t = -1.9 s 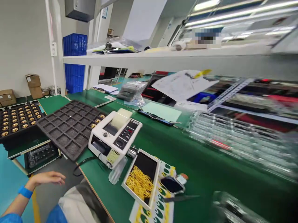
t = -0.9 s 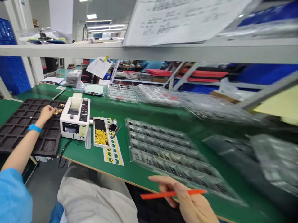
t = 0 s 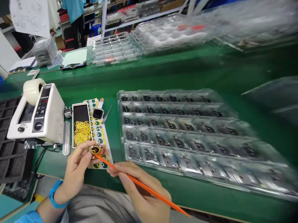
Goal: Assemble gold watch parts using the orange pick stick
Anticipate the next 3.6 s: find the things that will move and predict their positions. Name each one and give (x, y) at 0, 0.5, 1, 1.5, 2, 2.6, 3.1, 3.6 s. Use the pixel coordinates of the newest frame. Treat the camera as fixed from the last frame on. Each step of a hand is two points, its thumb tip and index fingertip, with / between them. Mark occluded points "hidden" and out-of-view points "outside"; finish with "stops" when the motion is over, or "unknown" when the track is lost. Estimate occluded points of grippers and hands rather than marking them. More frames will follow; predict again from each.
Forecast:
orange pick stick: (141, 185) (125, 182) (132, 178) (109, 186) (129, 186) (101, 170) (97, 171) (94, 170)
gold watch case: (96, 151) (104, 151) (101, 154) (95, 157) (89, 161) (91, 158) (88, 155) (90, 163)
left hand: (91, 151)/(95, 143) (103, 146)/(106, 137) (96, 153)/(98, 140) (88, 152)/(92, 144) (92, 163)/(89, 158) (88, 163)/(90, 147) (85, 161)/(85, 145) (84, 168)/(83, 151)
right hand: (120, 171)/(112, 170) (132, 192)/(115, 184) (116, 166)/(110, 158) (106, 177)/(93, 171) (125, 194)/(106, 177) (92, 156)/(88, 156) (86, 159)/(86, 166) (87, 157)/(83, 161)

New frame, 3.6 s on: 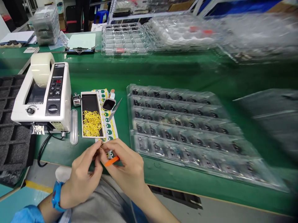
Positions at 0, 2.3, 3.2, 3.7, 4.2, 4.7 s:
orange pick stick: (113, 161) outside (141, 91) (151, 184) (166, 191) (162, 159)
gold watch case: (99, 152) (95, 149) (97, 151) (120, 153) (118, 157) (107, 149)
dark round watch module: hidden hidden hidden (122, 152) (117, 162) (118, 152)
left hand: (96, 158)/(103, 140) (98, 152)/(95, 140) (98, 154)/(97, 142) (126, 155)/(127, 167) (121, 160)/(112, 174) (106, 152)/(107, 133)
right hand: (103, 147)/(100, 151) outside/(267, 131) (141, 91)/(134, 91) (133, 170)/(120, 167) (129, 167)/(118, 165) (124, 148)/(120, 153)

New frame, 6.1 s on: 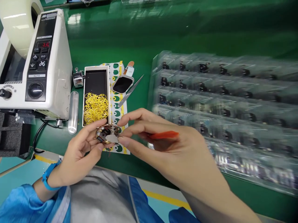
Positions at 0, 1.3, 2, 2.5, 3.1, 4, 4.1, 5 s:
orange pick stick: (161, 135) (135, 131) (137, 127) (161, 192) (138, 189) (144, 185) (143, 186) (145, 193)
gold watch case: (109, 134) (108, 131) (107, 130) (103, 144) (101, 148) (105, 150) (105, 151) (92, 151)
dark round watch module: (112, 138) (109, 131) (107, 128) hidden hidden hidden hidden (91, 148)
left hand: (105, 143)/(107, 120) (113, 137)/(110, 124) (109, 129)/(105, 124) (88, 139)/(104, 143) (99, 143)/(107, 144) (100, 151)/(106, 155) (99, 150)/(106, 151) (98, 150)/(82, 147)
right hand: (117, 135)/(119, 143) (116, 128)/(116, 135) (113, 124)/(117, 131) (115, 149)/(120, 152) (108, 151)/(105, 156) (110, 157)/(110, 157) (110, 156)/(109, 156) unknown

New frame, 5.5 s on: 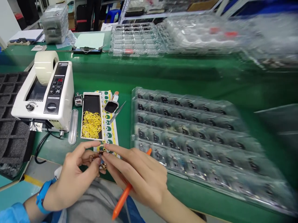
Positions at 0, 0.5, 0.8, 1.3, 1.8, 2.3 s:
orange pick stick: (130, 185) (130, 182) (129, 184) (136, 190) (148, 174) (147, 189)
gold watch case: (99, 160) (99, 160) (101, 159) (105, 161) (106, 166) (103, 165)
left hand: (101, 159)/(103, 147) (101, 160)/(109, 150) (102, 161)/(111, 152) (107, 163)/(114, 153) (116, 165)/(106, 159) (111, 170)/(107, 164)
right hand: (110, 158)/(104, 156) (111, 160)/(104, 156) (109, 158)/(107, 157) (115, 161)/(110, 160) (120, 159)/(115, 163) (115, 165)/(115, 173)

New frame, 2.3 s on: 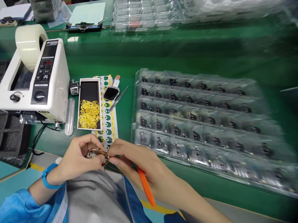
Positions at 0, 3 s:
orange pick stick: (143, 180) (134, 161)
left hand: (107, 161)/(102, 155) (38, 135)/(41, 149)
right hand: (111, 156)/(110, 164) (110, 157)/(102, 162)

